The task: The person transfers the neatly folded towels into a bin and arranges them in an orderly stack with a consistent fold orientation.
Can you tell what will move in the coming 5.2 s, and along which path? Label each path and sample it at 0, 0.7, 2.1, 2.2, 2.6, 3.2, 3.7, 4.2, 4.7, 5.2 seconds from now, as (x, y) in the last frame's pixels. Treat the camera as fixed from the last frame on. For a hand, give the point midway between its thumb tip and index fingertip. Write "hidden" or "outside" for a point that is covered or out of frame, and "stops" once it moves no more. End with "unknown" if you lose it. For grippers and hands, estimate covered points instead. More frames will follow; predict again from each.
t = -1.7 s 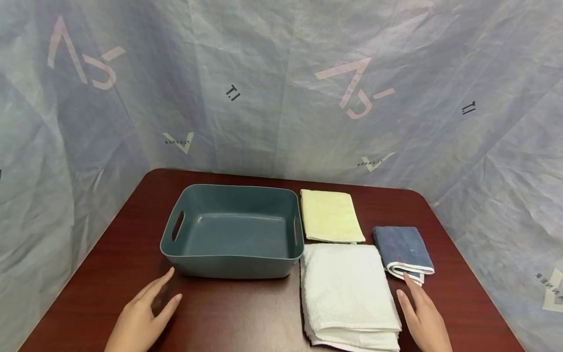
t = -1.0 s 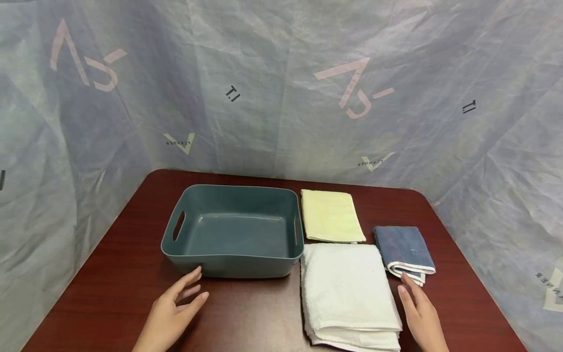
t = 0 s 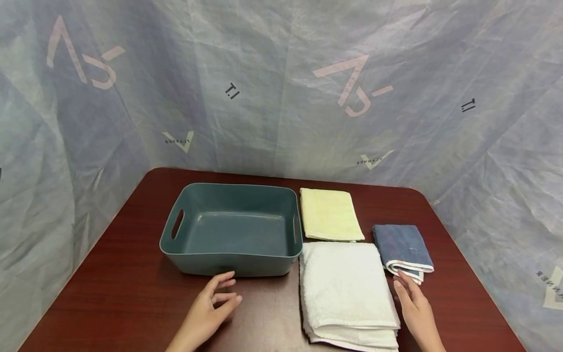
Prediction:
left hand: (238, 285) (260, 287) (284, 286) (286, 286) (293, 285) (301, 283) (307, 281) (311, 277) stops
right hand: (399, 276) (397, 278) (394, 278) (394, 278) (393, 277) (391, 276) (387, 277) stops

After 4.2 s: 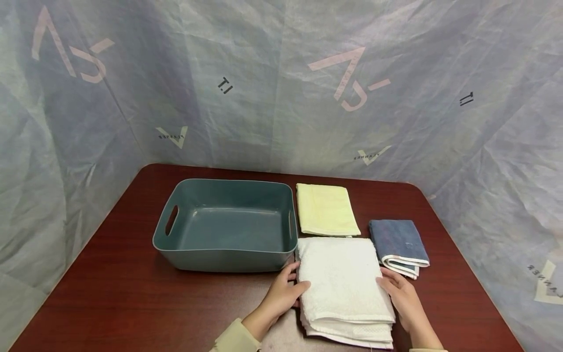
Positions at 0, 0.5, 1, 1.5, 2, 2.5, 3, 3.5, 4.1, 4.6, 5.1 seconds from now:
folded white towel: (344, 289) (344, 288) (345, 289) (345, 288) (345, 287) (347, 286) (349, 285) (351, 285) (355, 282) (356, 281) (360, 280)
left hand: (306, 273) (306, 273) (307, 273) (308, 274) (309, 272) (310, 269) (311, 265) (313, 264) (315, 262) stops
right hand: (379, 273) (380, 274) (380, 274) (382, 274) (383, 273) (384, 271) (388, 272) (392, 272) (396, 270) (400, 268) (404, 266)

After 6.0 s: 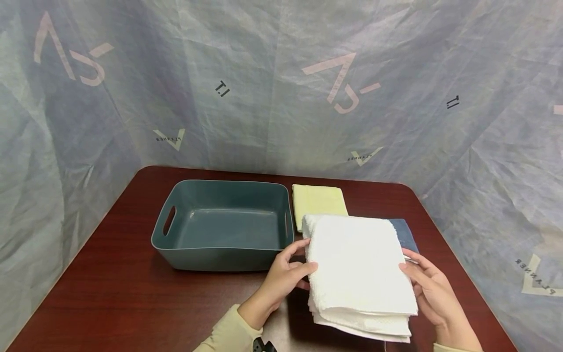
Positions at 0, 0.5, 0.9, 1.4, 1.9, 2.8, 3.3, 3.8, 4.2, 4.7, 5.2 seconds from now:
folded white towel: (359, 274) (359, 271) (360, 268) (361, 265) (357, 262) (354, 257) (353, 253) (349, 249) (346, 246) (341, 242) (339, 238)
left hand: (316, 252) (314, 249) (315, 246) (315, 242) (312, 240) (309, 234) (307, 230) (305, 226) (301, 223) (297, 218) (295, 215)
right hand: (403, 259) (403, 255) (404, 253) (405, 251) (402, 248) (400, 243) (399, 239) (397, 237) (394, 234) (389, 230) (386, 226)

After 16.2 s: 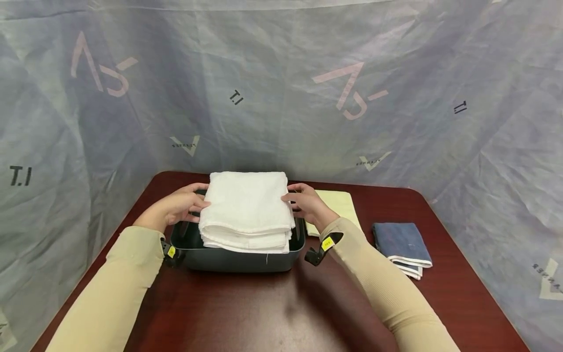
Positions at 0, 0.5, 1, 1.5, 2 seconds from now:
right hand: (284, 193) (284, 198) (284, 201) (280, 198) (278, 206)

